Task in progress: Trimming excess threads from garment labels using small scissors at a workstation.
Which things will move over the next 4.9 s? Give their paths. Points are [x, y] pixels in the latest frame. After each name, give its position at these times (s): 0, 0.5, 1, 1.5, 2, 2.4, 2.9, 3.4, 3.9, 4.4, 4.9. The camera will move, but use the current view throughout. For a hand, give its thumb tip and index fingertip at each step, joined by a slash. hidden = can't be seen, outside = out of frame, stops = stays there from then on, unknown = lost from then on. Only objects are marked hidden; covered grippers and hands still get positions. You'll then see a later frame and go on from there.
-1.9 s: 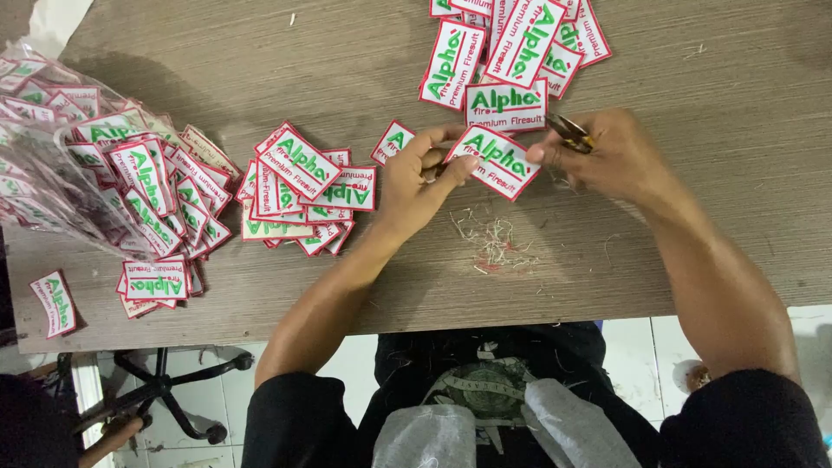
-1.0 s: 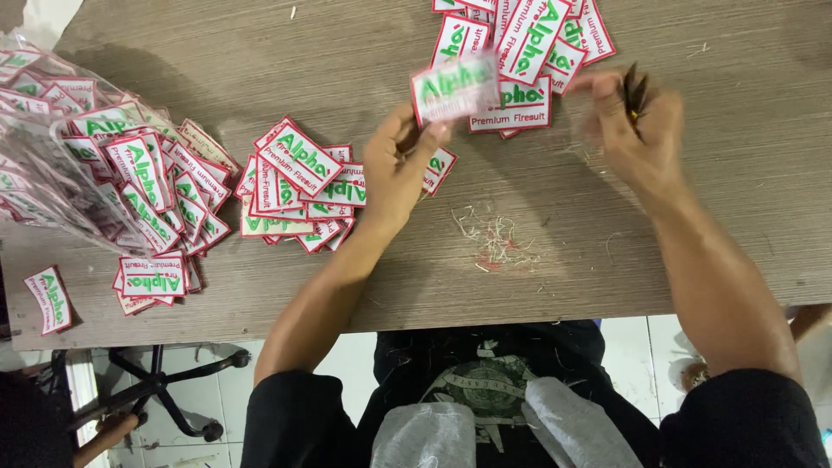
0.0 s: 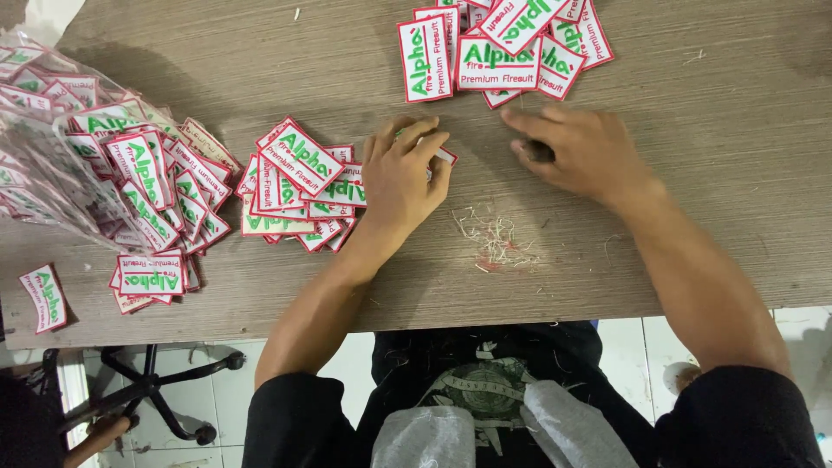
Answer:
yellow-handled thread snips: [537, 151] [566, 153] [575, 160] [602, 107] [599, 127] [661, 70] [606, 93] [557, 148] [571, 181] [552, 185] [584, 288]
red-edged Alpha label: [556, 68] [556, 68] [547, 128] [577, 131] [542, 183] [580, 82] [526, 20] stops
red-edged Alpha label: [439, 157] [439, 157] [439, 157] [439, 157] [439, 157] [439, 157] [439, 157] [451, 158] [491, 142] [525, 202] [512, 394]
left hand: [433, 157]/[445, 138] [436, 156]/[448, 136] [391, 135]/[396, 78] [430, 133]/[402, 110] [500, 185]/[480, 113] [524, 207]/[499, 238] [410, 121]/[409, 96] [452, 155]/[427, 142] [455, 138]/[445, 139] [493, 179]/[476, 142] [480, 293]/[468, 267]
right hand: [517, 145]/[508, 115] [526, 163]/[541, 160] [537, 162]/[584, 164] [560, 126]/[593, 60] [554, 148]/[553, 138] [618, 52]/[626, 60] [580, 83]/[553, 79] [510, 168]/[524, 129] [522, 196]/[531, 196] [514, 183]/[521, 174] [532, 269]/[550, 239]

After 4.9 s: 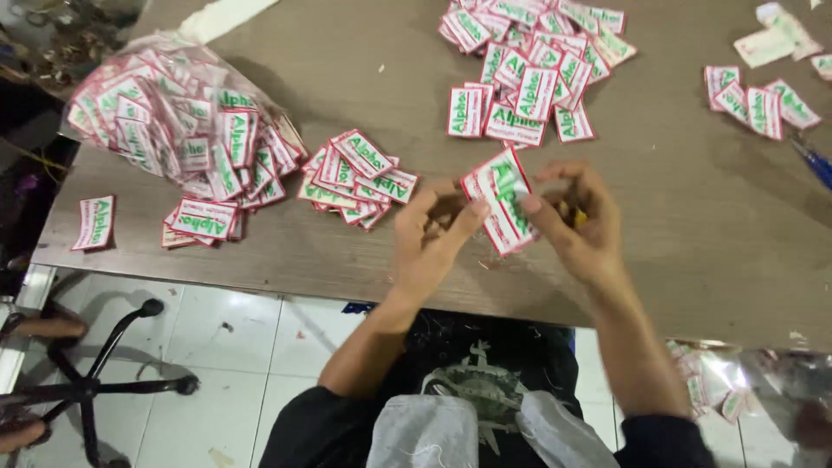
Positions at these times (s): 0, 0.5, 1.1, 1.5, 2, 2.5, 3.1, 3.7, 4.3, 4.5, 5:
yellow-handled thread snips: [573, 214] [571, 264] [580, 255] [628, 214] [589, 242] [541, 270] [542, 272] [544, 265] [536, 255] [541, 247] [536, 273]
red-edged Alpha label: [503, 200] [499, 279] [517, 236] [561, 187] [499, 286] [480, 305] [488, 301] [489, 297] [489, 284] [490, 272] [468, 290]
left hand: [483, 207]/[472, 191] [514, 285]/[497, 249] [495, 267]/[489, 265] [417, 267]/[357, 215] [462, 264]/[467, 253] [472, 273]/[470, 249] [475, 279]/[475, 258] [478, 278]/[484, 259] [469, 258]/[472, 245] [397, 237]/[420, 226] [460, 259]/[462, 258]
right hand: [528, 203]/[541, 178] [526, 257]/[534, 252] [538, 234]/[546, 237] [573, 201]/[581, 190] [541, 247]/[550, 216] [508, 271]/[548, 244] [515, 266]/[545, 249] [524, 255]/[542, 246] [509, 267]/[530, 232] [507, 262]/[531, 232] [508, 272]/[537, 251]

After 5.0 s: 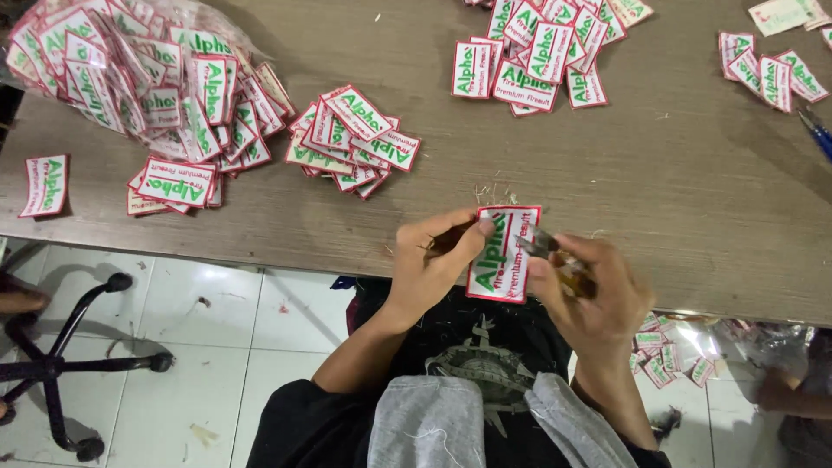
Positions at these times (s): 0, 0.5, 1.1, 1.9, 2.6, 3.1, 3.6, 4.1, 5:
yellow-handled thread snips: [556, 260] [550, 254] [572, 254] [575, 251] [561, 236] stops
red-edged Alpha label: [503, 254] [504, 263] [525, 254] [537, 239] [531, 226] [532, 224] [529, 224] [530, 228] [527, 235]
left hand: [490, 228]/[493, 227] [489, 238]/[492, 233] [526, 280]/[515, 231] [522, 233]/[525, 211] [505, 220]/[510, 203] [511, 220]/[513, 204] [508, 218]/[510, 205] [513, 222]/[516, 214] [507, 229]/[516, 217]
right hand: [529, 254]/[562, 238] [524, 246]/[553, 231] [534, 243]/[549, 245] [549, 219]/[566, 233] [544, 234]/[567, 233] stops

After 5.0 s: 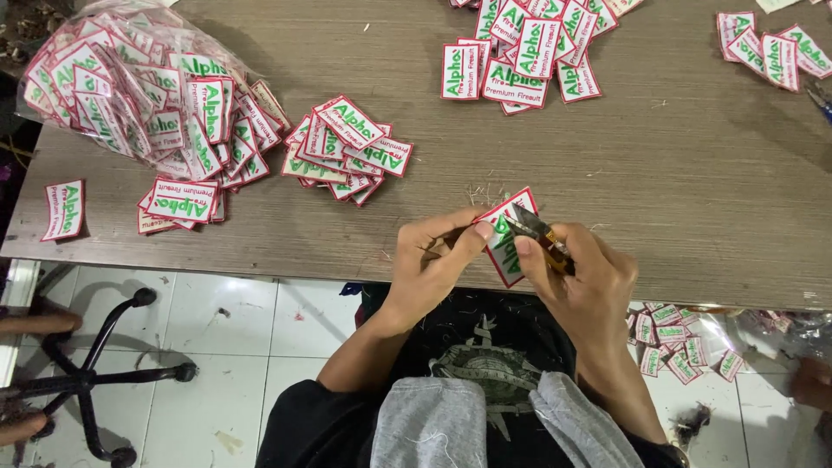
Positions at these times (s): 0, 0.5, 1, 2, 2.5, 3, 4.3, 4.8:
yellow-handled thread snips: [543, 239] [541, 248] [544, 233] [594, 226] [568, 232] [539, 246] [607, 236] [536, 245]
red-edged Alpha label: [510, 235] [510, 244] [511, 249] [536, 208] [515, 208] [510, 208] [540, 212] [520, 226]
left hand: [487, 230]/[496, 218] [493, 230]/[500, 224] [493, 230]/[499, 223] [523, 272]/[516, 241] [506, 237]/[507, 243] [498, 244]/[495, 242] [489, 225]/[495, 210] [492, 230]/[500, 231]
right hand: [526, 235]/[547, 247] [526, 240]/[543, 254] [545, 230]/[551, 252] [558, 217]/[543, 249] [586, 239]/[551, 219] [519, 242]/[547, 229] [621, 239]/[609, 212] [519, 247]/[547, 228]

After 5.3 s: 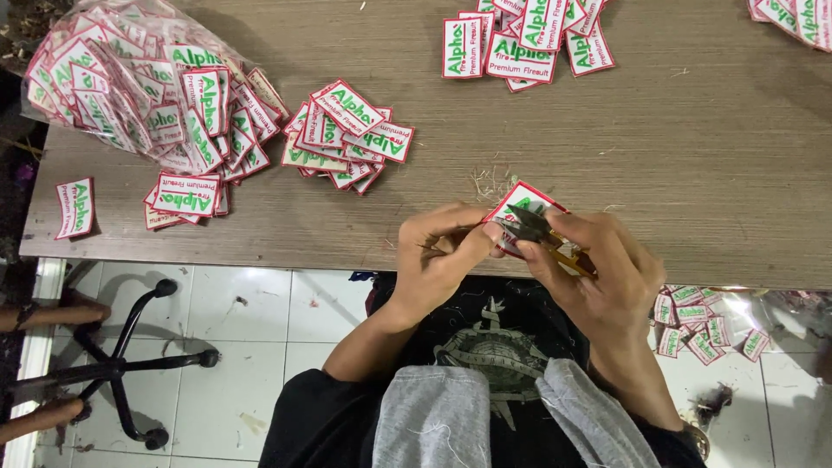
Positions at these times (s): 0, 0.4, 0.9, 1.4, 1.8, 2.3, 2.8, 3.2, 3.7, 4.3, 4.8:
yellow-handled thread snips: [549, 238] [546, 241] [589, 235] [567, 227] [546, 238] [551, 244] [575, 251] [582, 225] [571, 229] [538, 228] [569, 234]
red-edged Alpha label: [525, 218] [531, 229] [521, 233] [512, 203] [497, 192] [488, 187] [520, 259] [522, 249] [497, 248] [491, 266] [495, 257]
left hand: [497, 227]/[506, 222] [500, 233]/[505, 230] [452, 187]/[462, 174] [494, 211]/[489, 204] [490, 206]/[499, 208] [485, 224]/[500, 219] [506, 233]/[506, 223] [511, 236]/[512, 218] [494, 223]/[495, 208] [500, 233]/[505, 210] [497, 230]/[502, 209]
right hand: [525, 243]/[555, 222] [533, 245]/[562, 238] [549, 228]/[553, 229] [552, 235]/[564, 220] [532, 233]/[557, 230] [534, 240]/[559, 239] [527, 227]/[531, 224] [544, 211]/[536, 227] [569, 230]/[555, 223] [521, 231]/[550, 220] [521, 249]/[547, 223]

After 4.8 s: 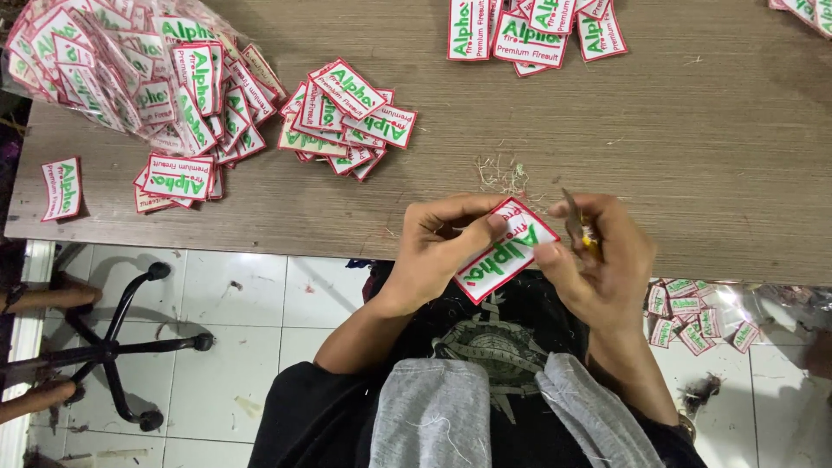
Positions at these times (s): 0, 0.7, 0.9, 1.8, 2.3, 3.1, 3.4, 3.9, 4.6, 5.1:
yellow-handled thread snips: [581, 227] [598, 224] [587, 224] [558, 212] [558, 215] [559, 222] [567, 218] [568, 235] [579, 216] [569, 214]
red-edged Alpha label: [504, 250] [509, 221] [500, 212] [470, 199] [470, 203] [473, 207] [473, 195] [476, 193] [469, 197] [467, 200]
left hand: [507, 222]/[513, 200] [496, 225]/[492, 196] [468, 216]/[459, 154] [515, 206]/[505, 213] [505, 212]/[495, 205] [516, 224]/[513, 202] [513, 221]/[503, 207] [508, 218]/[487, 222] [501, 224]/[492, 222] [499, 227]/[478, 231]
right hand: [531, 242]/[558, 216] [558, 211]/[560, 227] [549, 213]/[552, 229] [539, 209]/[567, 201] [540, 211]/[567, 202] [536, 215]/[562, 205] [562, 220]/[573, 217] [548, 235]/[579, 237] [556, 231]/[585, 210] [557, 221]/[579, 191]

